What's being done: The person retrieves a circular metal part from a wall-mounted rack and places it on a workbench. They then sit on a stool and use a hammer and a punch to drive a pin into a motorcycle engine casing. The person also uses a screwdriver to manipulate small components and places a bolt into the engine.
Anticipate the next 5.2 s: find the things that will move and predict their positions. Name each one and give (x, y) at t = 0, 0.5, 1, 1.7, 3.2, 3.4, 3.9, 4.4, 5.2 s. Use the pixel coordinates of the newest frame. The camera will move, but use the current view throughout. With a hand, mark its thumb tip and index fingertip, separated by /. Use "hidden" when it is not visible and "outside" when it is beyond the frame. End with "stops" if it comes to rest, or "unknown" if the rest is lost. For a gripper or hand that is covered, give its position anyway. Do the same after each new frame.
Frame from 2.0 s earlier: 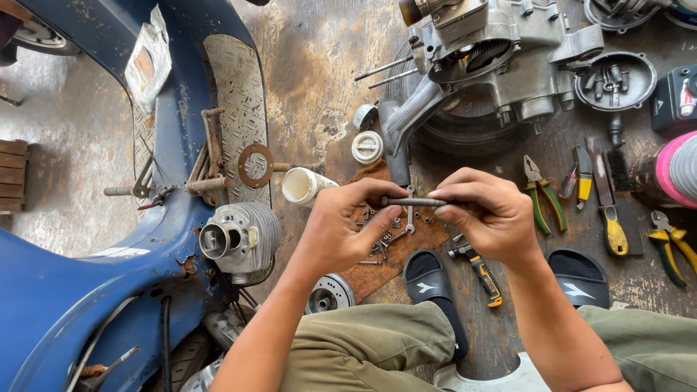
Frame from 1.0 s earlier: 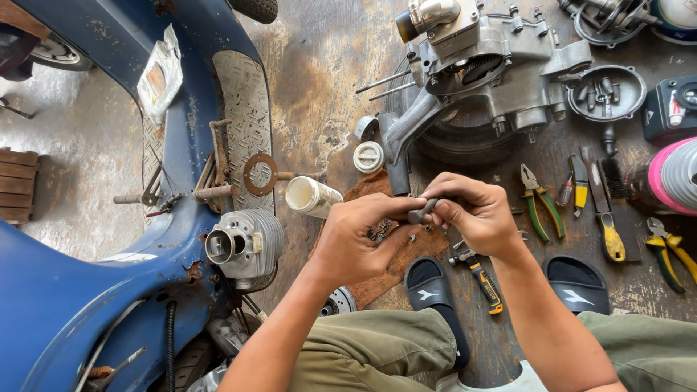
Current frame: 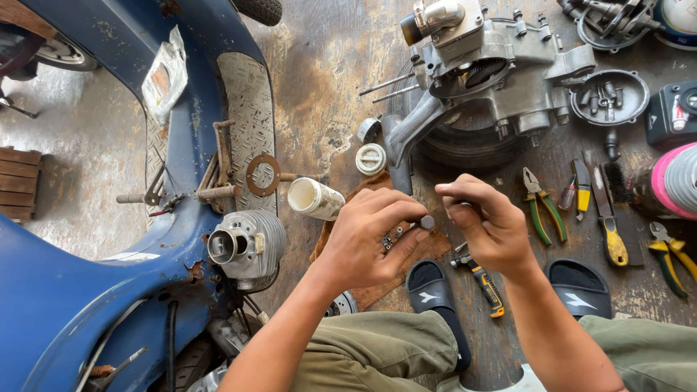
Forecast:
long steel bolt: (427, 222) (441, 206) (479, 187) (490, 195) (493, 200) (496, 203) (494, 204) (496, 208) (472, 189)
yellow utility knife: (582, 188) (582, 188) (582, 188) (584, 170) hidden hidden hidden hidden (571, 209)
left hand: (424, 230)/(432, 213) (435, 219)/(439, 202) (471, 197)/(476, 189) (486, 188)/(498, 191) (485, 200)/(505, 196) (488, 201)/(509, 197) (489, 203)/(505, 194) (492, 207)/(507, 199) (469, 197)/(484, 180)
right hand: (449, 205)/(438, 187) (458, 202)/(460, 199) (488, 212)/(490, 201) (558, 195)/(564, 194) (538, 215)/(559, 196) (530, 216)/(546, 198) (517, 227)/(534, 211) (521, 230)/(533, 220) (548, 233)/(575, 236)

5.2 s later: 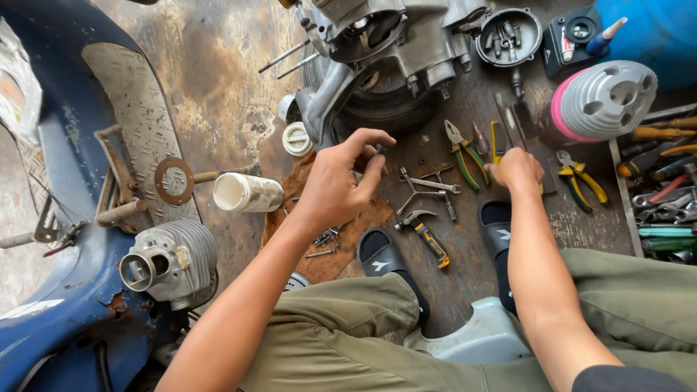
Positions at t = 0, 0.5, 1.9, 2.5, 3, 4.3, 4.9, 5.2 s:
long steel bolt: (381, 151) (425, 165) (377, 237) (352, 229) (351, 229) (352, 243) (351, 248) (357, 248)
yellow utility knife: (498, 144) (489, 169) stops
dark flat sharpening stone: (543, 174) (551, 154) hidden hidden hidden hidden hidden hidden
left hand: (380, 160)/(391, 140) (417, 173)/(420, 159) (369, 243)/(374, 235) (349, 226)/(352, 230) (345, 226)/(350, 232) (350, 235)/(355, 243) (344, 241)/(350, 245) (347, 245)/(353, 252)
right hand: (489, 168)/(514, 165) (542, 153)/(548, 153) (430, 235)/(419, 198) (388, 232)/(374, 203) (396, 220)/(378, 196) (395, 233)/(373, 213) (400, 228)/(381, 209) (402, 227)/(390, 204)

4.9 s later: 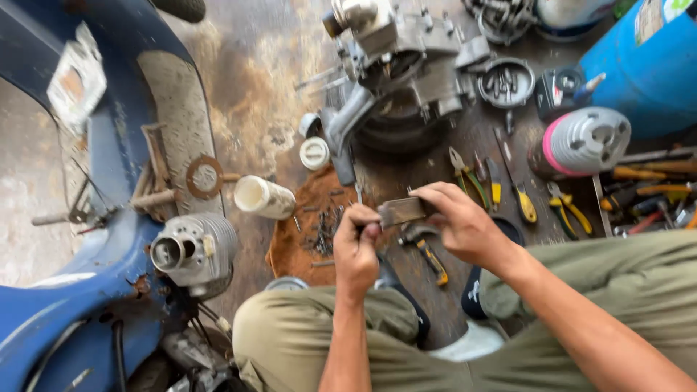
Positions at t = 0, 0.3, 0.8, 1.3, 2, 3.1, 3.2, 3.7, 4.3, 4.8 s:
long steel bolt: (381, 226) (388, 226) (382, 238) (379, 221) (357, 198) (389, 192) (393, 189) (381, 204) hidden hidden
dark flat sharpening stone: (405, 210) hidden (414, 241) (426, 173) (437, 176) (439, 201) stops
metal file with yellow handle: (515, 177) (515, 177) (515, 177) (515, 177) (515, 177) (512, 168) (513, 168) (348, 349) hidden outside
left hand: (375, 220)/(381, 224) (379, 222)/(384, 229) (370, 236)/(379, 238) (366, 216)/(367, 202) (352, 203)/(351, 188) (388, 197)/(386, 192) (392, 196)/(391, 190) (375, 210)/(382, 204) (373, 223)/(374, 224) (379, 221)/(379, 222)
right hand: (425, 214)/(413, 193) (431, 211)/(424, 188) (447, 208)/(438, 179) (465, 191)/(473, 159) (456, 205)/(471, 194) (515, 202)/(529, 182) (508, 201)/(524, 180) (474, 248)/(478, 213) (420, 272)/(398, 233) (419, 261)/(401, 222)

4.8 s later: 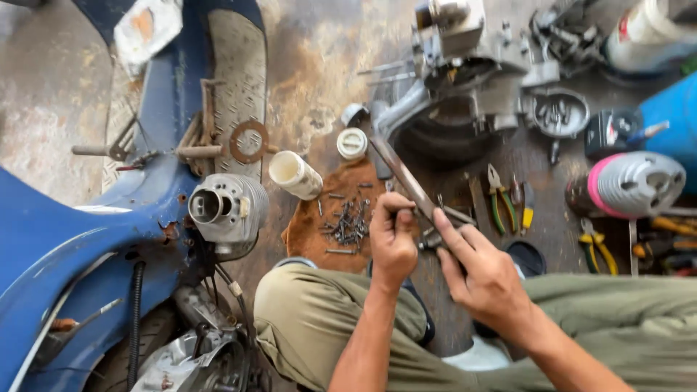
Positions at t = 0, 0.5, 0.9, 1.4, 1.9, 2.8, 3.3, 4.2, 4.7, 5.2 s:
long steel bolt: hidden (411, 213) (414, 218) (418, 225) (422, 232) (427, 238) (427, 235) (407, 209) stops
metal file with yellow handle: (414, 191) (438, 173) (413, 209) (421, 209) (476, 172) (455, 160) (457, 157) (431, 181) (413, 200) (415, 188)
left hand: (410, 212)/(412, 211) (405, 210)/(410, 213) (395, 208)/(398, 212) (406, 213)/(407, 219) (413, 226)/(425, 228) (417, 228)/(430, 236) (417, 224)/(432, 235) (395, 203)/(408, 212) stops
right hand: (444, 255)/(436, 213) (458, 239)/(455, 195) (451, 273)/(439, 232) (449, 272)/(438, 229) (474, 246)/(473, 206) (441, 239)/(428, 232) (438, 245)/(432, 232) (454, 256)/(446, 208) (436, 260)/(423, 217) (437, 253)/(427, 211)

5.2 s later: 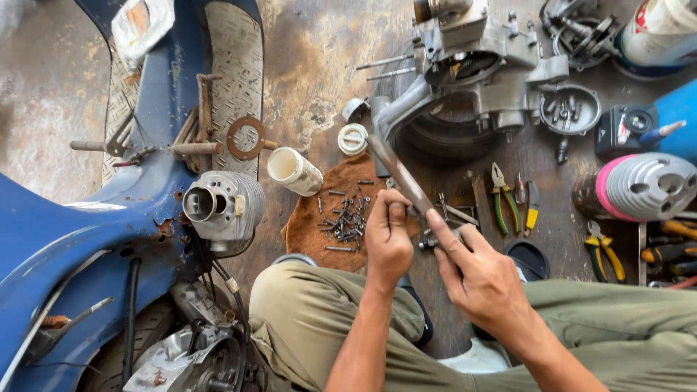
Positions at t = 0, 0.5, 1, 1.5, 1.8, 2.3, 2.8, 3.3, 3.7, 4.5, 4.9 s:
long steel bolt: (412, 210) hidden hidden hidden (406, 212) (426, 229) (431, 235) (432, 238) (422, 206) stops
metal file with yellow handle: hidden (402, 216) (411, 220) (431, 204) hidden (495, 153) (519, 153) (510, 151) hidden (540, 174) (547, 162)
left hand: (399, 205)/(410, 209) (389, 203)/(396, 210) (389, 203)/(397, 208) (393, 208)/(406, 214) (394, 206)/(407, 212) (416, 215)/(433, 233) (423, 214)/(440, 238) (426, 217)/(437, 241) (411, 200)/(428, 205) (405, 194)/(410, 182) (407, 195)/(413, 183)
right hand: (442, 255)/(431, 212) (435, 267)/(422, 222) (434, 269)/(422, 227) (434, 262)/(425, 218) (436, 252)/(428, 206) (423, 239)/(423, 216) (455, 229)/(433, 224) (443, 245)/(434, 230) (486, 202)/(474, 192) (483, 208)/(501, 188) (477, 212)/(496, 187)

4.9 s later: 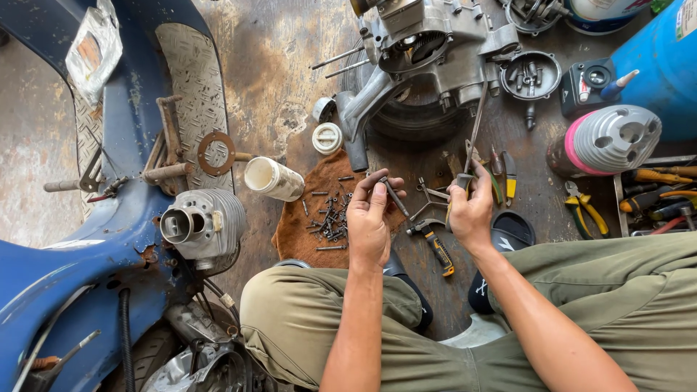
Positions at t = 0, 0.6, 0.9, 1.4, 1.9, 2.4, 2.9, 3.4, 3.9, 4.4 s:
long steel bolt: (395, 198) (396, 201) (380, 199) (368, 193) (363, 191) (374, 212) (392, 215) (405, 214) stops
small steel nut: hidden hidden hidden (446, 151) (415, 161) (449, 204) (449, 208) (439, 213) stops
metal file with yellow handle: (473, 147) (445, 171) (443, 192) (433, 193) stops
left hand: (379, 185)/(383, 171) (381, 186)/(382, 173) (367, 189)/(361, 175) (351, 183)/(348, 171) (344, 189)/(340, 181) (355, 220)/(343, 207) (372, 221)/(359, 210) (383, 220)/(372, 210) (387, 221)/(376, 211) (386, 220)/(374, 216)
right hand: (457, 189)/(473, 161) (442, 209)/(453, 186) (454, 223)/(457, 202) (441, 189)/(445, 181) (419, 163)/(417, 154) (458, 217)/(456, 197) (458, 226)/(461, 204) (449, 232)/(448, 213) (449, 228)/(447, 208) (448, 220)/(447, 208)

